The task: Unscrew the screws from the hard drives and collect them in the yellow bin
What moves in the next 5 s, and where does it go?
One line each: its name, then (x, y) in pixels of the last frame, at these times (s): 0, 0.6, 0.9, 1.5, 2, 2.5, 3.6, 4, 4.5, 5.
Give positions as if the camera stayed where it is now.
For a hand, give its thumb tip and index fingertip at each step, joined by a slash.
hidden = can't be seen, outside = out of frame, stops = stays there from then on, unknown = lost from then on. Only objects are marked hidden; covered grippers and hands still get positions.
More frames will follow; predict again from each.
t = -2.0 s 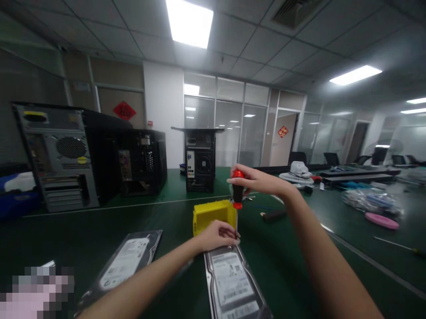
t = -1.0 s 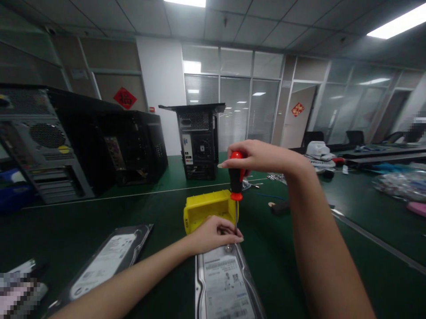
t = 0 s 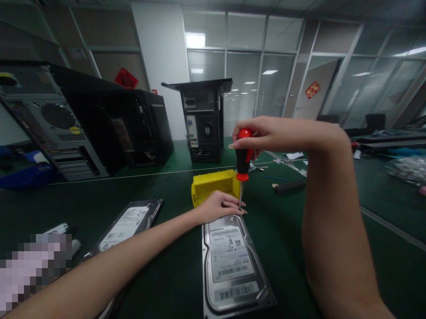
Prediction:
left hand: (243, 214)/(247, 208) (242, 201)/(247, 208) (234, 186)/(245, 209) (233, 186)/(245, 209) (233, 185)/(247, 204) (235, 188)/(247, 205) stops
right hand: (232, 149)/(237, 149) (226, 146)/(237, 147) (227, 144)/(229, 143) (229, 147)/(232, 147) (222, 149)/(231, 147) (231, 145)/(237, 145) stops

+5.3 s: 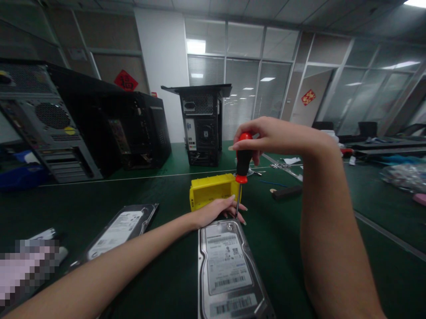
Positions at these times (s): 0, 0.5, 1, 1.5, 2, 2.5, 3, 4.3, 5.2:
left hand: (236, 195)/(247, 210) (235, 194)/(248, 211) (236, 194)/(248, 211) (236, 194)/(247, 213) (236, 196)/(247, 218) (244, 218)/(244, 220) (244, 218)/(245, 220) (243, 213)/(247, 220) (244, 214)/(248, 222)
right hand: (233, 151)/(238, 152) (235, 150)/(238, 152) (234, 152)/(238, 152) (238, 157)/(235, 151) (229, 158)/(234, 155) (223, 157)/(231, 154) (226, 156)/(232, 154) (222, 152)/(226, 152) (227, 149)/(231, 155)

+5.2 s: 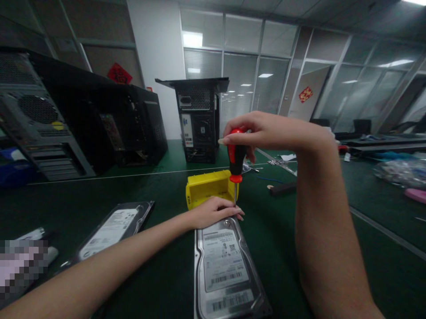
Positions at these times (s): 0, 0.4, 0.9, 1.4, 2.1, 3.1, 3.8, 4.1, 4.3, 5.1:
left hand: (240, 211)/(244, 218) (239, 208)/(245, 217) (239, 215)/(245, 216) (240, 230)/(246, 213) (239, 216)/(244, 219) (240, 212)/(244, 218) (232, 191)/(242, 217) stops
right hand: (222, 144)/(227, 151) (220, 143)/(224, 151) (229, 137)/(220, 141) (224, 140)/(234, 150) (224, 145)/(222, 148) (218, 144)/(230, 153) (220, 137)/(221, 147) (224, 137)/(234, 153) (223, 138)/(226, 146) (223, 132)/(222, 150)

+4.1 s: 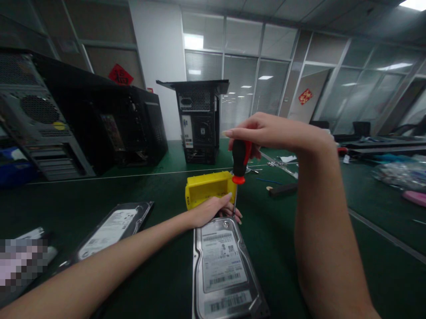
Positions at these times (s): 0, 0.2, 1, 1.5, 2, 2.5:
right hand: (224, 138)/(234, 154) (223, 139)/(226, 147) (224, 133)/(222, 150) (224, 141)/(229, 155) (226, 128)/(225, 149) (222, 142)/(221, 153)

